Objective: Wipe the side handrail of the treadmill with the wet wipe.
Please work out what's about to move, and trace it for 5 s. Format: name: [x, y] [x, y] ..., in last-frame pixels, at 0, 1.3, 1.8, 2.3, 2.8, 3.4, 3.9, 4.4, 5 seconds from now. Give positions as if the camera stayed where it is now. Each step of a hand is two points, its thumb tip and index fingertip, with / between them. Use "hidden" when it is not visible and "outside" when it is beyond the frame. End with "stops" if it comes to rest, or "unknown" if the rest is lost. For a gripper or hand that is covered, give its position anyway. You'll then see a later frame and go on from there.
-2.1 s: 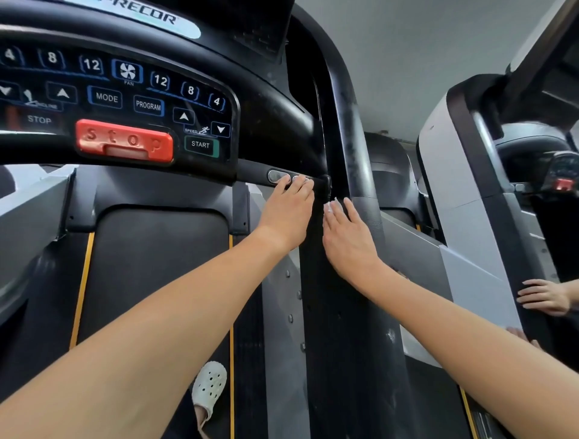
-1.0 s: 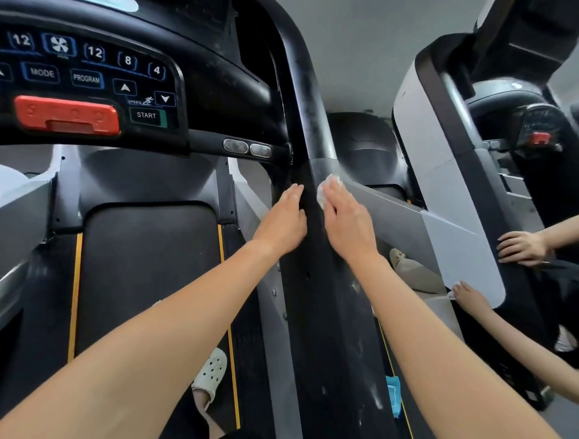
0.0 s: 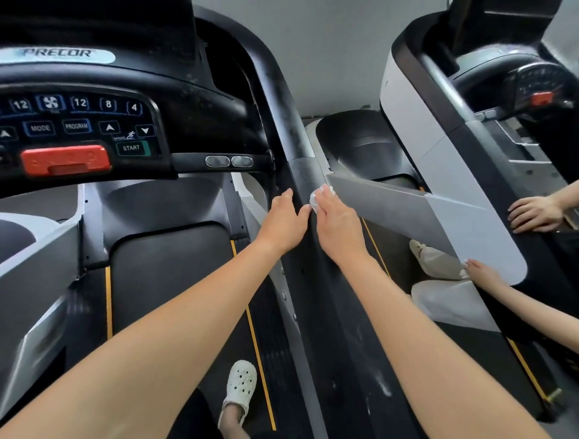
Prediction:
white wet wipe: [318, 197] [331, 205] [327, 199] [336, 215] [328, 218] [323, 215] [317, 210] [296, 221] [299, 221]
left hand: [307, 204]/[287, 186] [318, 226]/[297, 196] [317, 227]/[297, 196] [317, 227]/[298, 197] [315, 227]/[298, 198] [314, 226]/[298, 197] [299, 217]/[300, 192] [275, 217]/[311, 195] [278, 217]/[307, 193]
right hand: [324, 206]/[322, 188] [339, 212]/[332, 206] [337, 207]/[334, 188] [347, 228]/[344, 217] [336, 221]/[331, 224] [327, 231]/[326, 204] [322, 231]/[320, 204] [304, 238]/[300, 220] [308, 239]/[301, 221]

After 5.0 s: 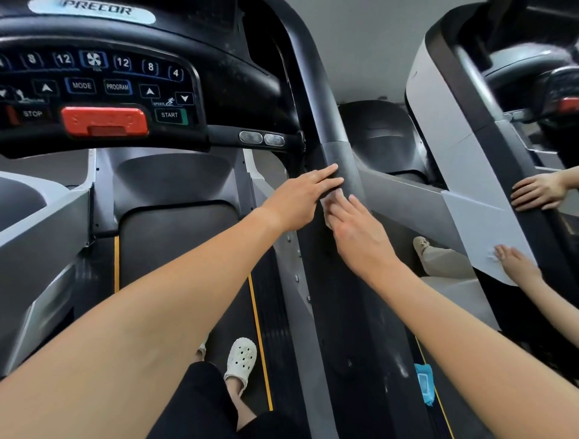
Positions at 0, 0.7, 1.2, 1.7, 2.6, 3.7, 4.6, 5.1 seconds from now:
white wet wipe: [329, 205] [355, 223] [363, 208] [369, 208] [367, 228] [373, 233] [390, 270] [385, 263]
left hand: [309, 199]/[341, 177] [314, 217]/[341, 182] [320, 222]/[341, 185] [319, 225]/[341, 186] [322, 251]/[345, 218] [347, 261]/[356, 231] [361, 269]/[355, 234] [363, 268]/[353, 234]
right hand: [338, 223]/[331, 204] [362, 236]/[360, 214] [357, 226]/[366, 205] [369, 221]/[371, 204] [365, 251]/[373, 223] [376, 252]/[377, 226] [394, 281]/[394, 260] [375, 287]/[381, 265]

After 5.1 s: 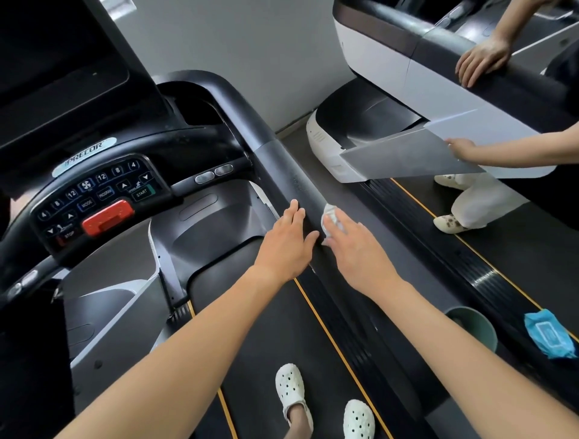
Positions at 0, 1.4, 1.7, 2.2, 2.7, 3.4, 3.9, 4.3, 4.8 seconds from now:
white wet wipe: [329, 218] [336, 226] [355, 250] [348, 248] [324, 250] [313, 274] [304, 256] [297, 251] [294, 242]
left hand: [314, 232]/[300, 209] [319, 249]/[308, 220] [316, 252]/[309, 223] [308, 255]/[310, 224] [289, 245]/[304, 219] [273, 244]/[298, 213] [260, 234]/[267, 208] [307, 279]/[292, 252] [317, 281]/[299, 256]
right hand: [331, 242]/[327, 222] [345, 230]/[338, 219] [364, 259]/[356, 242] [357, 272]/[349, 247] [337, 272]/[320, 252] [327, 294]/[307, 271] [320, 273]/[302, 253] [311, 277]/[294, 252] [307, 272]/[294, 247]

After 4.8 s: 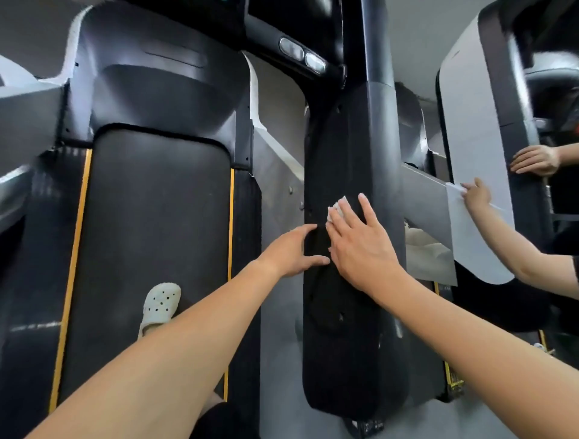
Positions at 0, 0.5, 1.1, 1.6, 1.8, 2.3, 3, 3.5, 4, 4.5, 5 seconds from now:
white wet wipe: [337, 210] [341, 228] [346, 222] [353, 230] [349, 253] [354, 266] [370, 259] [397, 248] [397, 261] [403, 273] [410, 285]
left hand: [329, 260]/[315, 221] [334, 272]/[316, 233] [342, 289]/[319, 237] [347, 294]/[325, 233] [347, 294]/[326, 232] [349, 294]/[334, 230] [353, 298]/[345, 237] [363, 289]/[352, 236] [377, 263]/[351, 234] [388, 273]/[362, 239] [386, 285]/[387, 245]
right hand: [329, 247]/[330, 212] [335, 259]/[334, 224] [341, 245]/[337, 212] [356, 252]/[351, 225] [353, 276]/[349, 246] [364, 287]/[355, 260] [377, 280]/[368, 252] [404, 266]/[397, 236] [392, 287]/[405, 255] [400, 294]/[416, 259] [406, 304]/[430, 272]

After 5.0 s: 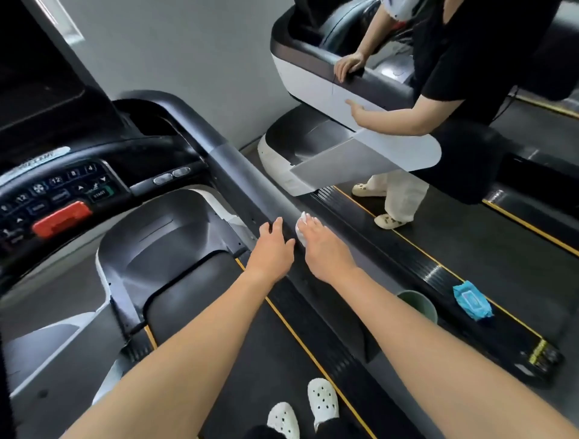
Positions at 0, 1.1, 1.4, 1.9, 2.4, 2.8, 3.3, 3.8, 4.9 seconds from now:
white wet wipe: [301, 226] [310, 235] [323, 239] [326, 243] [325, 253] [323, 243] [304, 257] [305, 271] [292, 287]
left hand: [291, 239]/[277, 218] [291, 249]/[282, 224] [295, 247]/[281, 225] [302, 251]/[286, 230] [302, 251]/[285, 232] [301, 255]/[287, 233] [291, 271]/[290, 241] [291, 282]/[288, 252] [297, 302]/[289, 275]
right hand: [310, 238]/[305, 210] [315, 250]/[310, 223] [336, 244]/[325, 232] [337, 251]/[326, 233] [338, 263]/[323, 247] [334, 252]/[324, 244] [326, 269]/[304, 257] [322, 289]/[306, 269] [308, 303]/[290, 282]

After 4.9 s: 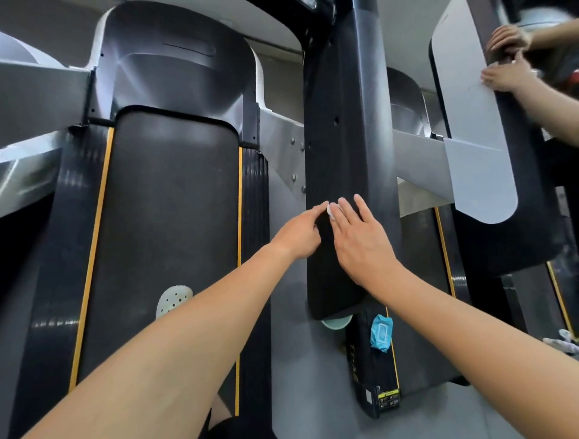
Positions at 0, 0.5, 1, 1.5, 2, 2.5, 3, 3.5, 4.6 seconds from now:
white wet wipe: [330, 211] [329, 211] [315, 214] [339, 208] [365, 202] [392, 213] [400, 226] [400, 245] [396, 254]
left hand: [315, 227]/[327, 199] [317, 234]/[319, 208] [321, 253]/[311, 236] [332, 241]/[320, 215] [347, 230]/[331, 201] [363, 228]/[360, 189] [368, 232]/[373, 196] [377, 247]/[379, 211] [376, 263]/[378, 221]
right hand: [334, 237]/[330, 206] [334, 236]/[329, 207] [319, 243]/[315, 212] [341, 236]/[335, 205] [364, 224]/[365, 196] [388, 226]/[397, 201] [402, 236]/[405, 213] [395, 259]/[403, 235] [392, 267]/[401, 246]

